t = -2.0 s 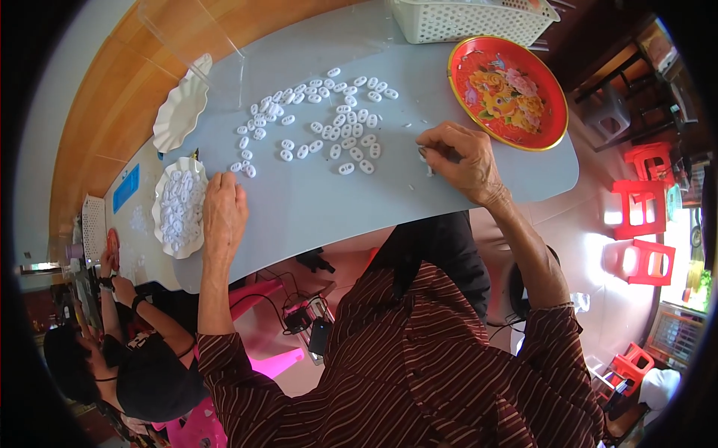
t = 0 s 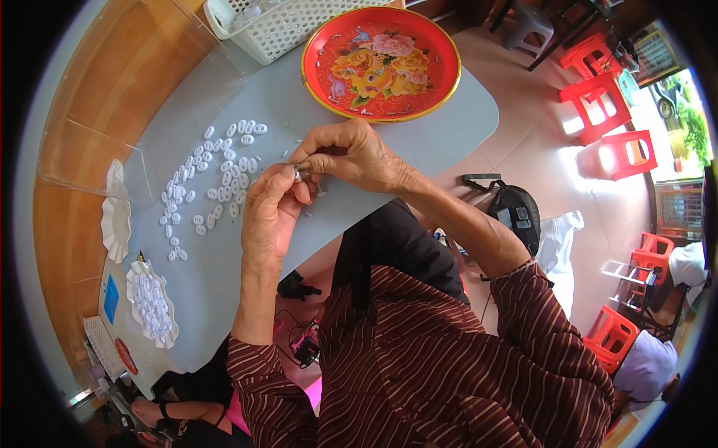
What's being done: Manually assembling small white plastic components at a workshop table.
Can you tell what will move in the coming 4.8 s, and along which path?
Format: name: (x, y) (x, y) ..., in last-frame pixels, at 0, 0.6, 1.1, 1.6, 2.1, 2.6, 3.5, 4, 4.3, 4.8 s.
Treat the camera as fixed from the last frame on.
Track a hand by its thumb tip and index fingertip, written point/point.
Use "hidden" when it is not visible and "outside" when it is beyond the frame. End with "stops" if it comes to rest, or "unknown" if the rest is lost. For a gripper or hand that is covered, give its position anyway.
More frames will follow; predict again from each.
white oval plastic base: (296, 174) (280, 150) (276, 156) (295, 165) (302, 160) (307, 152) (309, 161) (308, 174) (308, 169) (302, 165)
left hand: (287, 168)/(300, 177) (271, 148)/(285, 157) (268, 153)/(281, 162) (288, 164)/(301, 171) (297, 163)/(309, 167) (303, 155)/(315, 156) (307, 162)/(311, 170) (308, 173)/(315, 180) (305, 170)/(314, 177) (304, 168)/(313, 174)
right hand: (305, 166)/(300, 164) (318, 148)/(311, 146) (339, 179)/(339, 177) (318, 162)/(315, 162) (314, 149)/(306, 139) (318, 140)/(315, 126) (315, 149)/(315, 147) (309, 159)/(315, 166) (312, 150)/(317, 162) (306, 158)/(313, 165)

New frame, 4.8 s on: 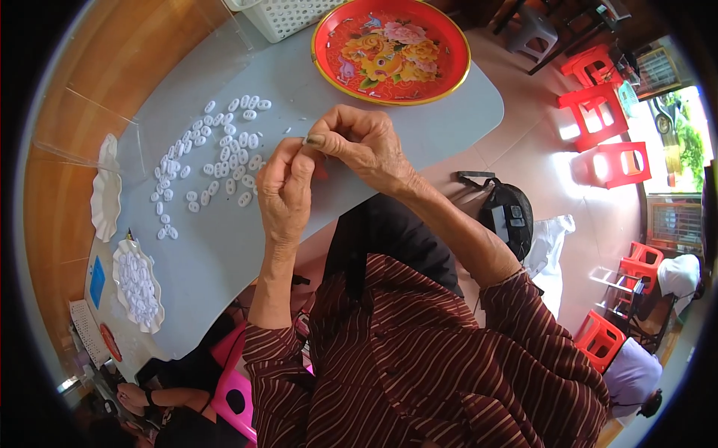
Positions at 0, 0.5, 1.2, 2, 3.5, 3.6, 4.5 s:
white oval plastic base: (306, 142) (324, 123) (318, 127) (310, 130) (310, 132) (309, 131) (314, 148)
white oval two-hole plastic cap: (317, 151) (317, 151) (306, 142) (301, 128) (310, 125) (309, 124) (313, 144)
left hand: (309, 145)/(316, 153) (307, 156)/(306, 143) (303, 148)/(302, 135) (284, 123)/(291, 124) (297, 125)/(300, 131) (296, 125)/(299, 131) (297, 141)/(298, 150)
right hand: (312, 135)/(317, 143) (329, 115)/(324, 120) (325, 119)/(320, 123) (314, 136)/(312, 122) (318, 138)/(314, 116) (318, 139)/(313, 117) (315, 158)/(314, 136)

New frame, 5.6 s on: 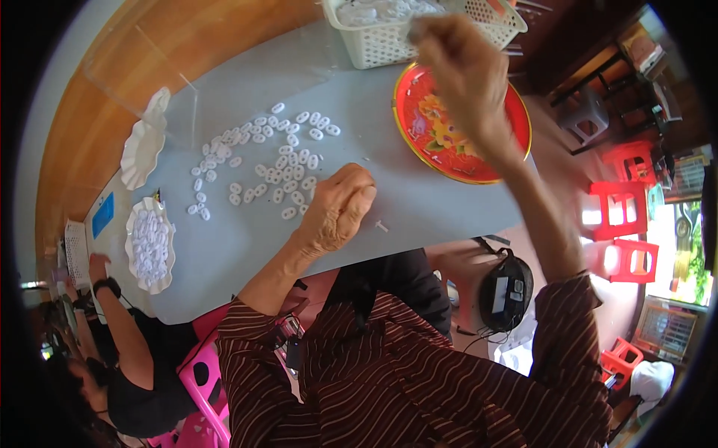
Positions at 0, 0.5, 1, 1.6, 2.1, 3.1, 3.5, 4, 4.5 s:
white oval plastic base: hidden hidden hidden hidden hidden (301, 186) (313, 192) (340, 181) (353, 181)
left hand: (374, 186)/(369, 192) (384, 229)/(385, 228) (272, 237)/(298, 250) (288, 238)/(301, 251) (286, 237)/(300, 250) (299, 193)/(298, 187) (301, 186)/(324, 195) (329, 177)/(338, 181) (345, 179)/(350, 178)
right hand: (426, 43)/(425, 34) (313, 111)/(308, 104) (225, 202)/(215, 200) (264, 177)/(256, 171) (262, 172)/(258, 170) (311, 183)/(310, 188) (320, 191)/(318, 185) (420, 119)/(416, 115) (443, 119)/(438, 116)

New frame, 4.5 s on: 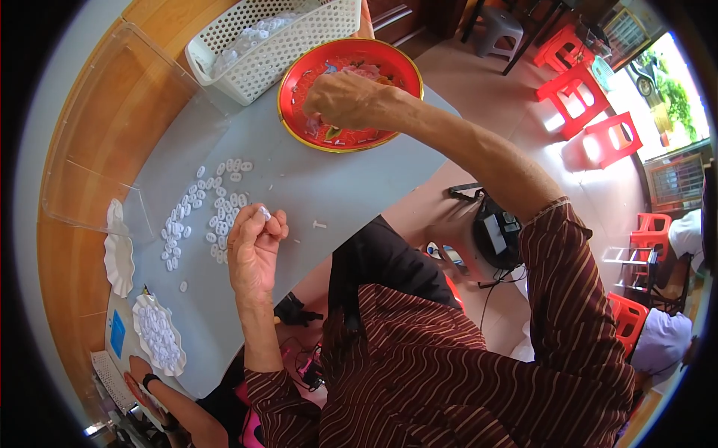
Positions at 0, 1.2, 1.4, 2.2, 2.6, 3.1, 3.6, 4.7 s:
left hand: (255, 214)/(261, 211) (258, 210)/(263, 208) (257, 215)/(261, 214) (267, 210)/(279, 217) (269, 212)/(276, 220) (276, 217)/(281, 221) (272, 217)/(279, 222) (270, 213)/(278, 211)
right hand: (319, 115)/(315, 115) (295, 147)/(287, 141) (278, 200)/(277, 201) (270, 193)/(264, 180) (271, 199)/(267, 187) (267, 209)/(280, 207) stops

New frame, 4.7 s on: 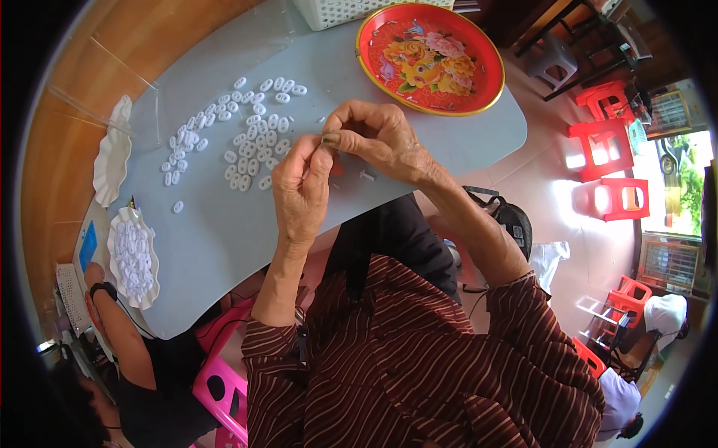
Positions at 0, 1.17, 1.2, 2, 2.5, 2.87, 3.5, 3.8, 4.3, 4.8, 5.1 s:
white oval plastic base: (326, 143) (325, 123) (326, 123) (328, 126) (327, 123) (328, 120) (326, 125) (328, 132) (329, 138) (330, 133) (341, 106)
white oval two-hole plastic cap: hidden (303, 118) (305, 118) (317, 116) (326, 117) (326, 114) (325, 120) (328, 128) (329, 136) (329, 130) (339, 105)
left hand: (326, 144)/(331, 146) (297, 120)/(296, 109) (300, 118)/(299, 107) (310, 111)/(309, 110) (319, 114)/(316, 109) (317, 110)/(317, 117) (317, 113)/(313, 127) (317, 116)/(313, 132) (318, 122)/(316, 140) (318, 116)/(312, 137) (321, 130)/(320, 121)
right hand: (330, 135)/(335, 142) (331, 135)/(326, 125) (332, 133)/(327, 120) (333, 132)/(326, 107) (334, 127)/(328, 106) (335, 123)/(329, 106) (329, 131)/(325, 114) (323, 148)/(327, 119) (328, 149)/(333, 129) (329, 143)/(329, 126) (346, 108)/(341, 99)

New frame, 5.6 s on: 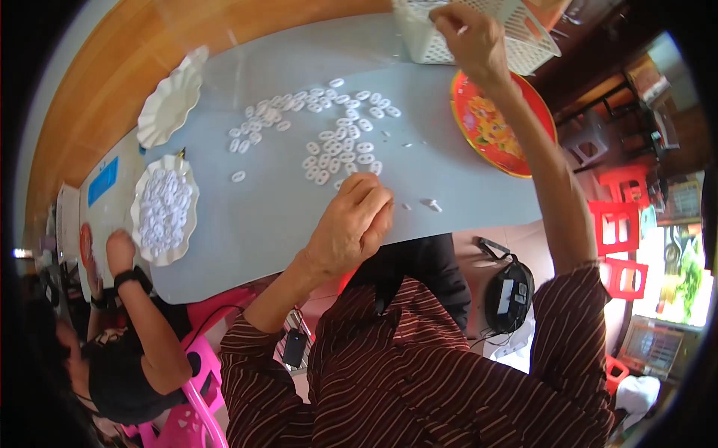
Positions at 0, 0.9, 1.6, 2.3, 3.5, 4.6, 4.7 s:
white oval plastic base: hidden (273, 156) (326, 153) (389, 143) (413, 161) (408, 171) (409, 170)
left hand: (385, 212)/(389, 205) (358, 215)/(357, 210) (328, 152)/(335, 152) (389, 143)/(389, 147) (410, 159)/(413, 163) (407, 169)/(407, 173) (407, 170)/(408, 173)
right hand: (438, 20)/(437, 17) (278, 154)/(267, 148) (338, 148)/(334, 146) (400, 145)/(394, 148) (503, 121)/(502, 118) (471, 130)/(466, 129) (472, 130)/(466, 129)

